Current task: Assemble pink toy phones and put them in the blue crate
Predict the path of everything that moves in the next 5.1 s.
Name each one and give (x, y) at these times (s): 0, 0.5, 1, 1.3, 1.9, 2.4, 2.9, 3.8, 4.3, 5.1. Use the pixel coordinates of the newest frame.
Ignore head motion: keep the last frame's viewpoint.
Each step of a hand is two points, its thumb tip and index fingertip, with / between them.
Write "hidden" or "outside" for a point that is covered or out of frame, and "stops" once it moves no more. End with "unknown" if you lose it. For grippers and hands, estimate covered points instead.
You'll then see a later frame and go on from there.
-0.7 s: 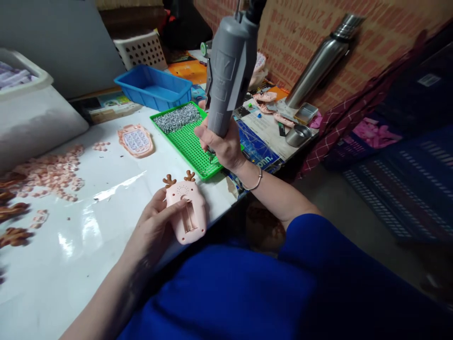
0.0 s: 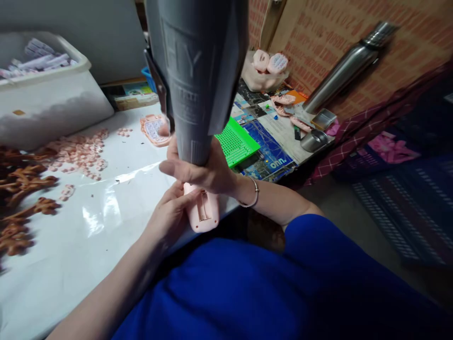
grey electric screwdriver: (195, 76) (263, 49) (267, 80) (263, 80) (233, 87) (253, 67) (266, 80) hidden (196, 109) (180, 184)
pink toy phone with antlers: (202, 208) (201, 205) (193, 211) (180, 188) (172, 186) (177, 185) (177, 184) (167, 185) (159, 182) (138, 221)
left hand: (208, 189)/(201, 182) (210, 193)/(203, 187) (199, 211)/(199, 201) (195, 198)/(188, 184) (189, 189)/(180, 175) (184, 187)/(184, 175) (178, 185)/(179, 167) (188, 187)/(180, 164) (190, 186)/(180, 167) (142, 228)/(130, 216)
right hand: (155, 173)/(176, 159) (192, 125)/(184, 98) (223, 119)/(216, 107) (221, 120)/(218, 107) (164, 164)/(173, 147) (194, 146)/(193, 140) (224, 117)/(220, 108) (125, 206)/(163, 175) (133, 216)/(165, 192) (134, 224)/(136, 212)

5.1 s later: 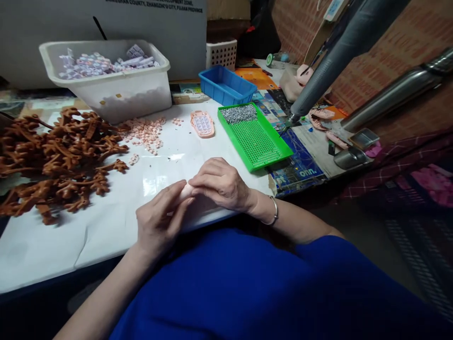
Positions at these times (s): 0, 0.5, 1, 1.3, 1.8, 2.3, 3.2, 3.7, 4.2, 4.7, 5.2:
pink toy phone with antlers: (188, 191) (160, 210) outside outside hidden hidden hidden hidden hidden hidden hidden
pink phone back shell: hidden hidden hidden hidden hidden hidden hidden hidden (145, 133) (196, 201) (201, 191)
green and brown circuit board: hidden hidden hidden hidden hidden hidden hidden hidden (187, 156) (201, 176) (187, 164)
left hand: (191, 197)/(186, 185) (159, 194)/(167, 194) outside/(63, 301) outside unknown
right hand: (188, 192)/(185, 185) (175, 215)/(165, 192) (152, 223)/(137, 208) (160, 211)/(152, 211) (164, 205)/(158, 210) (166, 206)/(160, 212) (168, 210)/(166, 215) (146, 195)/(138, 187) (186, 164)/(187, 154) (214, 178)/(204, 166) (211, 167)/(201, 166)

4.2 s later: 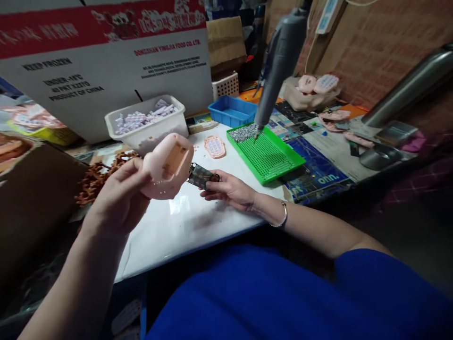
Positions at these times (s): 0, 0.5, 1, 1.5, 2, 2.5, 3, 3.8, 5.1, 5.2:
pink phone back shell: (168, 166) (213, 217) (216, 207) (216, 211) (214, 210) (214, 207) (214, 210) (216, 208) (224, 212) (223, 209)
green and brown circuit board: (202, 177) (217, 193) (204, 183) (206, 182) (201, 194) (201, 194) (201, 194) (201, 194) (243, 195) (243, 193)
left hand: (160, 161)/(150, 175) (204, 234)/(208, 236) (213, 220)/(215, 220) (194, 214)/(206, 216) (220, 226)/(219, 227) (211, 223)/(223, 218) (209, 226)/(222, 220) (228, 222)/(229, 207) (227, 204)/(223, 199) (227, 206)/(225, 205)
right hand: (202, 184)/(202, 175) (228, 194)/(219, 184) (224, 184)/(215, 184) (201, 181)/(202, 179) (239, 214)/(238, 209) (230, 207)/(226, 206) (226, 207)/(224, 207) (214, 185)/(199, 185) (241, 191)/(241, 178) (243, 196)/(245, 178)

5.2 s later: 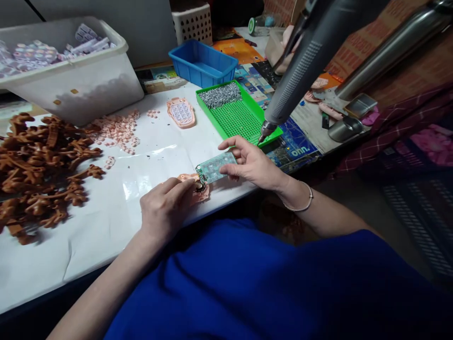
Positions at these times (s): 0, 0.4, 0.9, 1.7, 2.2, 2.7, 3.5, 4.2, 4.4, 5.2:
pink phone back shell: (193, 188) (189, 186) (190, 186) (190, 188) (191, 192) (192, 192) (192, 192) (179, 197) stops
green and brown circuit board: (216, 168) (221, 182) (223, 186) (198, 168) (190, 173) (188, 173) (187, 173) (182, 179) (182, 182) (182, 177)
left hand: (197, 184)/(195, 183) (197, 193)/(200, 190) (195, 189)/(197, 193) (190, 202)/(198, 196) (188, 205)/(198, 197) (188, 203)/(197, 197) (186, 203)/(196, 199) (174, 209)/(162, 183) (172, 209)/(151, 171) (174, 208)/(149, 168)
right hand: (216, 172)/(218, 151) (230, 183)/(222, 183) (234, 183)/(224, 185) (197, 168)/(195, 156) (192, 169)/(176, 153) unknown

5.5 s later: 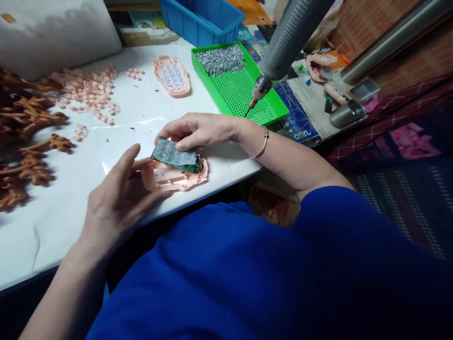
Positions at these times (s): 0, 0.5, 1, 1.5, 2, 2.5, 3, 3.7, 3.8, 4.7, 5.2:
grey electric screwdriver: (292, 36) (292, 36) (292, 36) (292, 36) (292, 36) (292, 36) (292, 36) (292, 36) (292, 36) (292, 36) outside
pink phone back shell: (175, 176) (175, 176) (175, 176) (174, 176) (175, 176) (170, 177) (167, 175) (167, 176) (166, 176) (197, 163) (198, 166)
green and brown circuit board: (176, 156) (178, 158) (177, 159) (178, 158) (177, 164) (177, 169) (176, 171) (176, 172) (176, 172) (194, 161) (193, 167)
left hand: (167, 189)/(139, 144) (166, 188)/(139, 144) (167, 189)/(138, 143) (167, 189)/(137, 143) (167, 190)/(134, 141) (170, 188)/(138, 138) (170, 188)/(136, 137) (168, 187)/(137, 138) (168, 188)/(149, 147) (190, 178)/(222, 160) (186, 183)/(215, 160)
right hand: (167, 144)/(159, 155) (161, 147)/(171, 165) (176, 153)/(152, 147) (179, 150)/(160, 145) (175, 154)/(150, 150) (169, 172)/(164, 165) (173, 184)/(161, 166) (171, 185)/(163, 169) (172, 185)/(164, 168) outside outside/(245, 36)

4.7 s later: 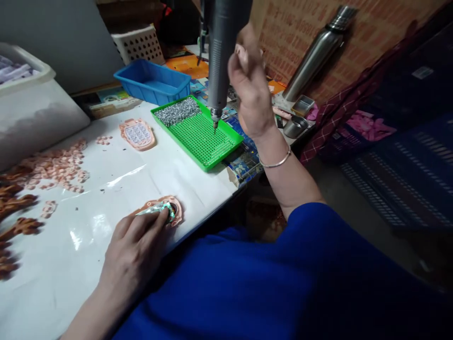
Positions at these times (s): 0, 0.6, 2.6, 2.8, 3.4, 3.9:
grey electric screwdriver: (224, 47) (211, 71) (144, 116) (146, 100) (233, 65) (231, 71)
pink phone back shell: (161, 212) (166, 212) (159, 214) (159, 213) (178, 194) (177, 193)
green and brown circuit board: (157, 211) (160, 214) (162, 211) (163, 211) (178, 191) (177, 191)
left hand: (161, 225)/(180, 205) (160, 230)/(176, 205) (163, 224)/(171, 210) (163, 224)/(173, 210) (182, 201)/(189, 191) (181, 201)/(189, 191)
right hand: (232, 64)/(239, 25) (185, 82)/(178, 105) (94, 184)/(123, 173) (84, 165)/(112, 141) (191, 108)/(202, 111) (190, 109)/(203, 117)

